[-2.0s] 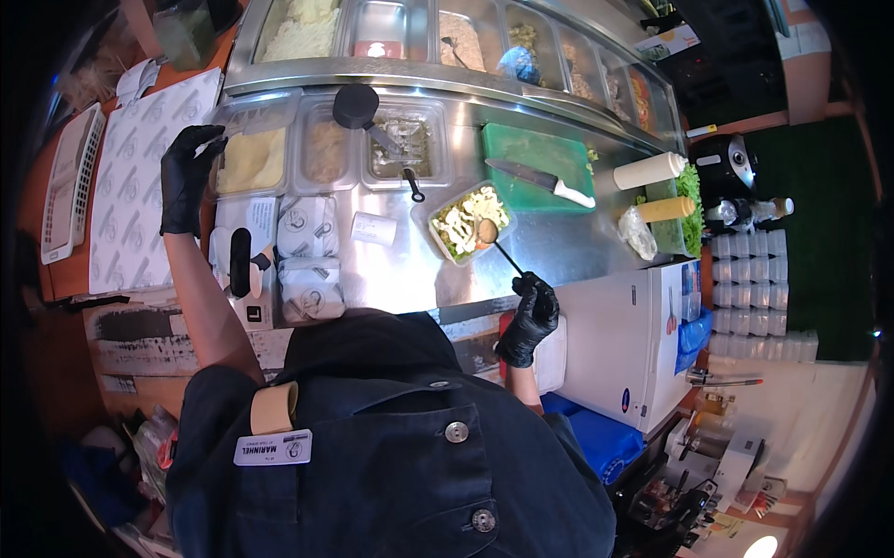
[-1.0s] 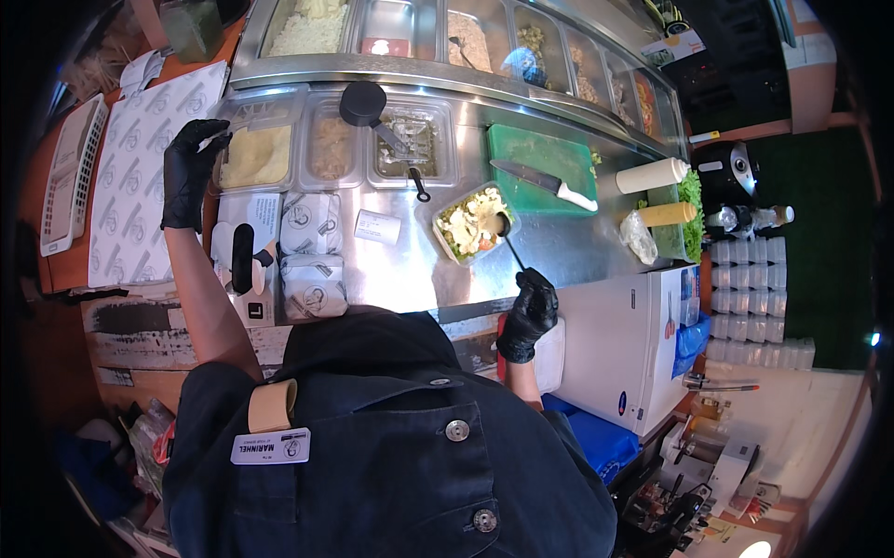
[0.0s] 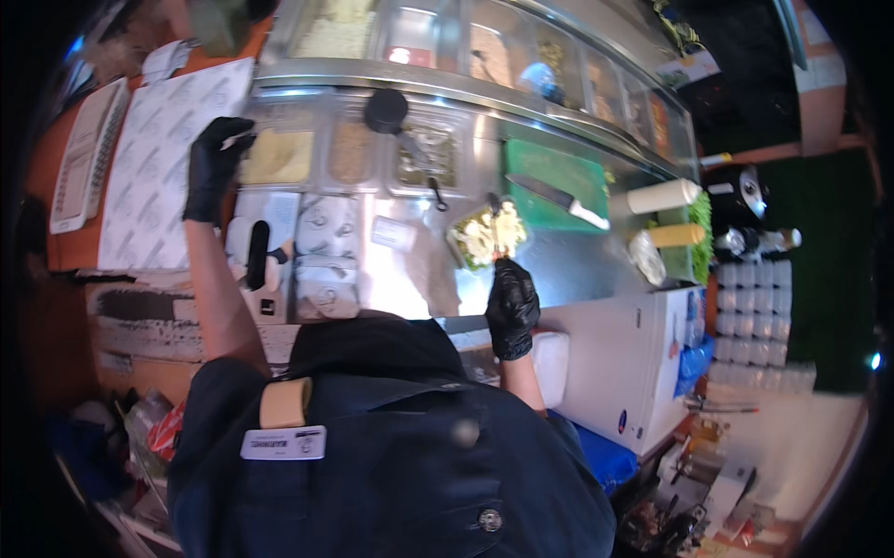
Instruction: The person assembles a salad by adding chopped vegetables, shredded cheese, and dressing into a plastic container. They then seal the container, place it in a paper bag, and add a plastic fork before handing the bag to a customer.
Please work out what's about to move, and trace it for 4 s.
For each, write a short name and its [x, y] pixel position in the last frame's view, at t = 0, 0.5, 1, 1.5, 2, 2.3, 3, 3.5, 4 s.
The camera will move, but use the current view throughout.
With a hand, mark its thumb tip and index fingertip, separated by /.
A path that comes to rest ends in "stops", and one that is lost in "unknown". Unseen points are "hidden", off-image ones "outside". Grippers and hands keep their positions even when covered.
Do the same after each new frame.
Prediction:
black long-handled spoon: [496, 226] [280, 163] [279, 183] stops
jar of green herbs with black lid: [221, 24] [221, 24] outside [309, 45] [568, 239] [568, 234] [543, 240] [559, 237] [535, 77]
left hand: [249, 139]/[252, 124] [273, 179]/[269, 166] outside [343, 73]/[224, 19] [404, 181]/[328, 93] [359, 178]/[293, 115] [327, 177]/[257, 132] [322, 178]/[258, 133] [234, 215]/[171, 197]
right hand: [502, 276]/[497, 269] [310, 210]/[289, 186] [376, 239]/[378, 208] [363, 179]/[419, 115] [567, 268]/[579, 232] [572, 261]/[570, 233] [548, 265]/[544, 243] [562, 263]/[569, 234] [495, 99]/[563, 81]

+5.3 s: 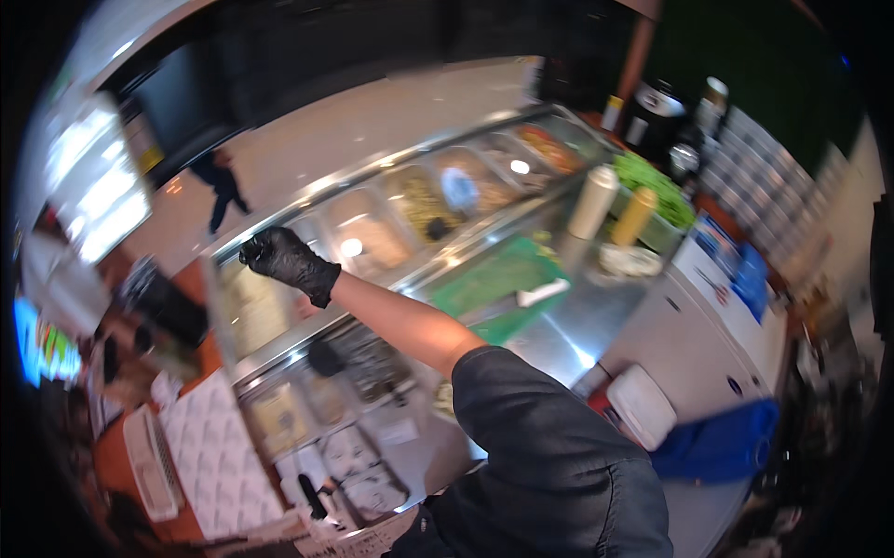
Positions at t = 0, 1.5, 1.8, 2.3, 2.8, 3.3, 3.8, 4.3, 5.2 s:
empty clear plastic container: hidden [723, 252] [666, 256] [659, 272] [643, 259] [640, 272] [642, 276] [591, 353] [598, 476]
left hand: outside [592, 243]/[592, 236] [657, 247]/[638, 241] [670, 301]/[646, 262] [660, 292]/[629, 232] [661, 306]/[627, 245] [654, 307]/[619, 254] [570, 326]/[513, 319] [557, 457]/[561, 442]
right hand: [252, 263]/[244, 251] [713, 265]/[713, 262] [674, 282]/[676, 273] [659, 326]/[660, 312] [643, 302]/[642, 286] [644, 324]/[634, 301] [679, 233]/[673, 227] [537, 293]/[534, 298] [569, 481]/[555, 487]

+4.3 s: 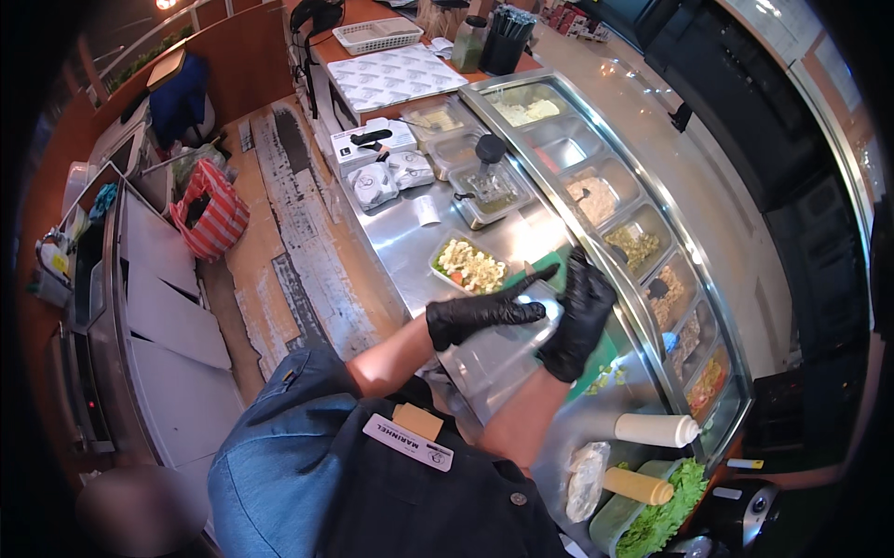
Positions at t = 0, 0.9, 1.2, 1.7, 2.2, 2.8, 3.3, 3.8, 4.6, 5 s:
empty clear plastic container: [500, 356] [342, 386] [325, 392] [330, 398] [353, 400] [356, 397] [331, 385] [330, 386] [324, 394] [348, 394]
left hand: [536, 314]/[542, 279] [377, 355]/[392, 368] [361, 355]/[379, 376] [373, 365]/[389, 387] [393, 373]/[409, 391] [395, 365]/[420, 379] [367, 351]/[401, 365] [365, 358]/[386, 368] [362, 369]/[385, 379] [385, 366]/[407, 375]
right hand: [572, 266]/[565, 270] [350, 336]/[349, 313] [349, 335]/[352, 343] [367, 344]/[366, 340] [387, 346]/[393, 361] [390, 356]/[390, 340] [366, 339]/[364, 327] [338, 346]/[347, 352] [313, 379]/[340, 370] [329, 381]/[363, 378]

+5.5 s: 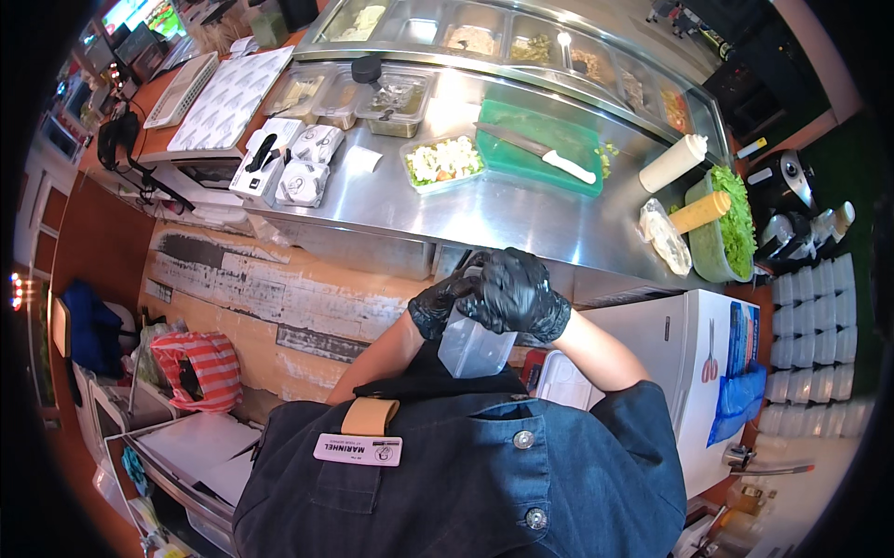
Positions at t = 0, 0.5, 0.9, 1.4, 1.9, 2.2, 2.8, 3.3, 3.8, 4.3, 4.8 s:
empty clear plastic container: [478, 335] [461, 346] [458, 348] [469, 341] [483, 336] [477, 334] [472, 337] [460, 331] [463, 336] [463, 333] [451, 329]
left hand: [479, 282]/[497, 263] [477, 302]/[492, 272] [480, 302]/[492, 277] [476, 302]/[486, 285] [488, 291]/[508, 272] [478, 293]/[510, 268] [473, 297]/[488, 278] [464, 292]/[486, 268] [464, 301]/[486, 271] [466, 298]/[488, 268] [469, 281]/[469, 272]
right hand: [470, 306]/[481, 290] [473, 279]/[471, 273] [477, 277]/[474, 275] [494, 258]/[494, 274] [502, 246]/[510, 268] [511, 229]/[508, 259] [470, 242]/[477, 258] [473, 231]/[483, 252] [476, 236]/[476, 261] [494, 226]/[496, 262] [509, 233]/[494, 265]

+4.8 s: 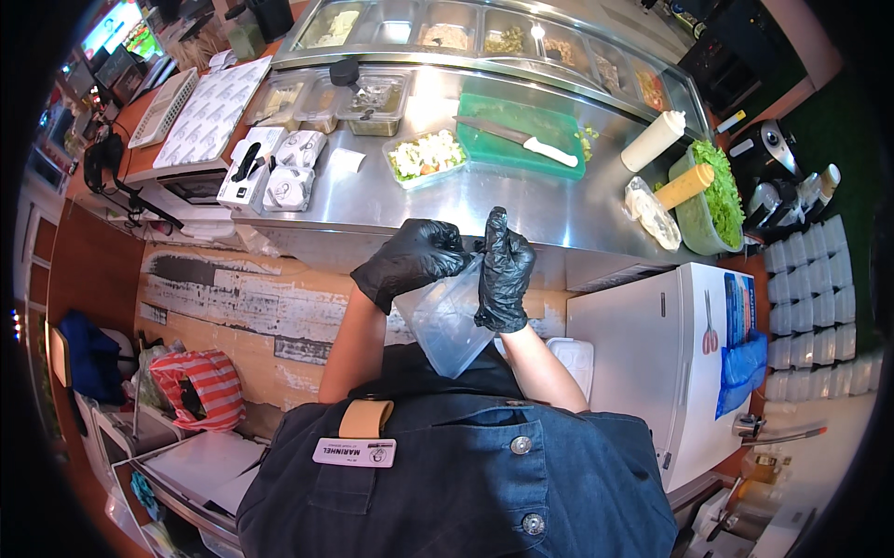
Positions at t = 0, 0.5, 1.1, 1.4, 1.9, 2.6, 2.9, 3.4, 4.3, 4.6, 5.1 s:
left hand: [460, 266]/[459, 258] [447, 265]/[454, 252] [429, 251]/[434, 244] [425, 252]/[429, 244] [438, 305]/[452, 289] [457, 300]/[466, 289] [453, 293]/[469, 278] [469, 278]/[484, 262] [465, 257]/[468, 253] [463, 249]/[467, 247] [468, 247]/[472, 246]
right hand: [496, 215]/[484, 248] [475, 236]/[469, 260] [480, 249]/[483, 274] [487, 252]/[490, 277] [471, 257]/[483, 269] [475, 249]/[479, 269] [472, 247]/[476, 266] [486, 227]/[484, 256] [504, 238]/[498, 267] [511, 245]/[503, 270] [519, 244]/[512, 268]

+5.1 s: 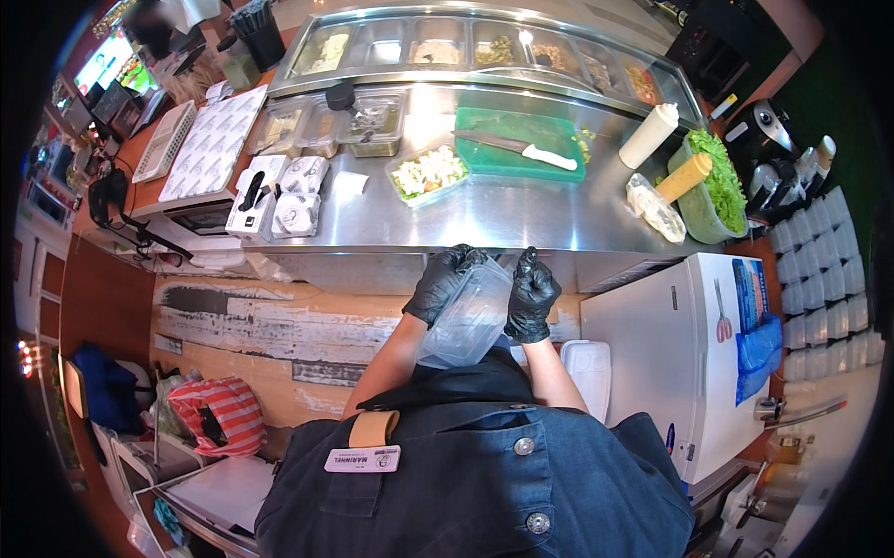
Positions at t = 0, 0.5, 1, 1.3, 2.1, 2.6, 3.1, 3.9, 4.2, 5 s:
empty clear plastic container: [468, 314] [474, 314] [478, 316] [489, 318] [507, 338] [502, 343] [502, 347] [675, 294] [721, 310] hidden
left hand: [477, 259]/[480, 258] [480, 267]/[484, 255] [474, 264]/[476, 252] [479, 265]/[480, 250] [491, 280]/[500, 269] [502, 284]/[499, 273] [495, 295]/[494, 281] [668, 271]/[664, 270] [723, 282]/[710, 296] [642, 151]/[656, 173]
right hand: [526, 252]/[522, 276] [523, 253]/[520, 274] [523, 244]/[516, 264] [498, 228]/[509, 258] [464, 232]/[482, 263] [464, 228]/[478, 258] [467, 242]/[470, 257] [700, 319]/[706, 302] [744, 333]/[751, 321] [693, 229]/[680, 223]

